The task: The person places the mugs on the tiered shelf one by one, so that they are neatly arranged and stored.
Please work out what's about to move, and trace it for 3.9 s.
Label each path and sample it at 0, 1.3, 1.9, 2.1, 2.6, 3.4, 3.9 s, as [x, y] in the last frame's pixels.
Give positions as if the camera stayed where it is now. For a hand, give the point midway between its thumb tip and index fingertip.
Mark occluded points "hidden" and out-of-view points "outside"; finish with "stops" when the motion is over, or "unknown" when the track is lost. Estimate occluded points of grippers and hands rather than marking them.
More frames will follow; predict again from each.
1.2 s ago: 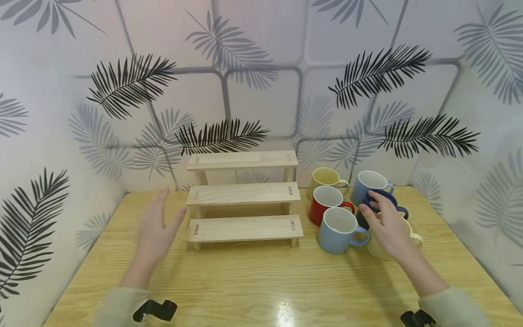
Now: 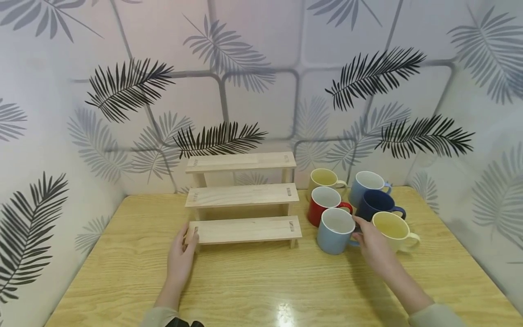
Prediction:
light blue mug: [336, 231] [335, 233] [334, 233] [334, 234] [326, 235] [307, 209] [270, 185]
right hand: [345, 220] [346, 232] [346, 232] [346, 232] [339, 227] [322, 201] [285, 174]

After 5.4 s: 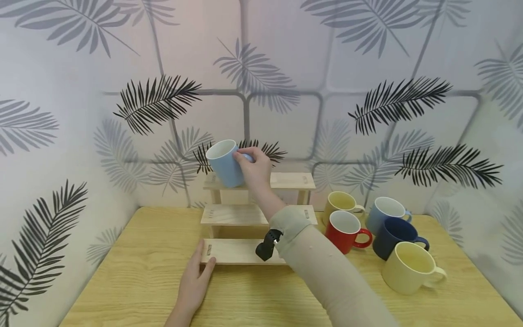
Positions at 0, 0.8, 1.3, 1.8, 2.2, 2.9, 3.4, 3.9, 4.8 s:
right hand: [240, 153] [251, 157] [253, 159] [262, 168] [275, 190] [303, 232] [333, 245] [373, 243] [423, 251]

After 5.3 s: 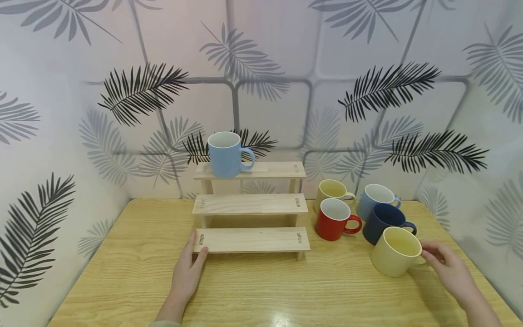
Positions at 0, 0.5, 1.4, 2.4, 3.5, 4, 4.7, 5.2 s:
pale yellow mug: [395, 252] [396, 251] [390, 250] [350, 230] [290, 162] [278, 155] stops
right hand: [408, 241] [406, 243] [401, 242] [361, 218] [304, 153] [290, 144] [294, 145] [296, 146]

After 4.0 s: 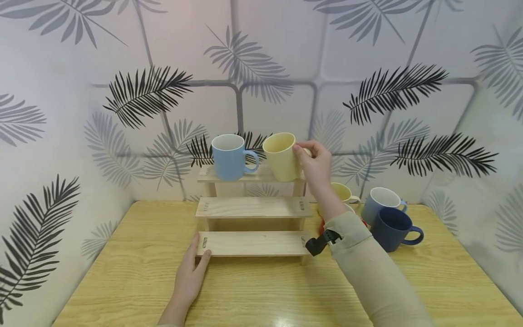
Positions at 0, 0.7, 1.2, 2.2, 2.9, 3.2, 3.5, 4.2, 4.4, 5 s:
right hand: [294, 146] [298, 147] [300, 149] [321, 184] [346, 206] [351, 212] [350, 216] [349, 220] stops

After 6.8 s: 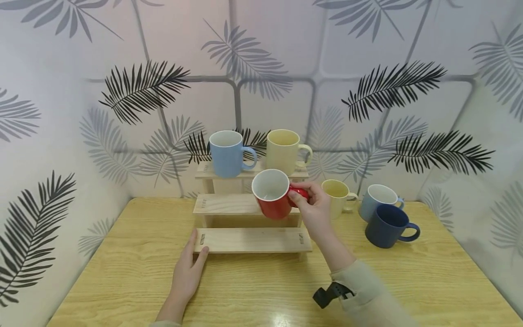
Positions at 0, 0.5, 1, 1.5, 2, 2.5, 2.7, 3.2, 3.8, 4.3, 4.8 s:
red mug: [272, 194] [239, 192] [222, 191] [226, 191] stops
right hand: [289, 187] [256, 183] [239, 181] [244, 181] [247, 183] [270, 195] [283, 201] [308, 208] [336, 218] [361, 221] [386, 222]

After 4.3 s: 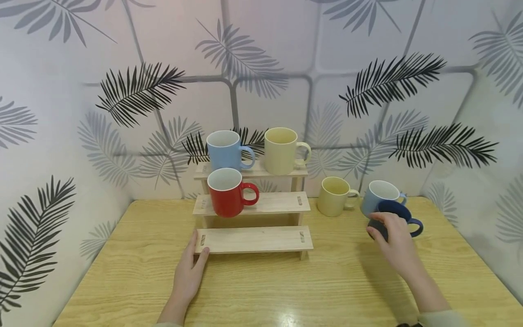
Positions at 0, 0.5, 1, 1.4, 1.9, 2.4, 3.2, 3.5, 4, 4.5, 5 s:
navy blue mug: [391, 219] [391, 219] [391, 219] [389, 222] [388, 222] [386, 223] [373, 228] [362, 223] [335, 212] [311, 202] [289, 193]
right hand: [362, 219] [388, 218] [402, 215] [403, 214] [402, 215] [399, 216] [387, 213] [377, 209] [354, 198] [332, 188] [310, 180]

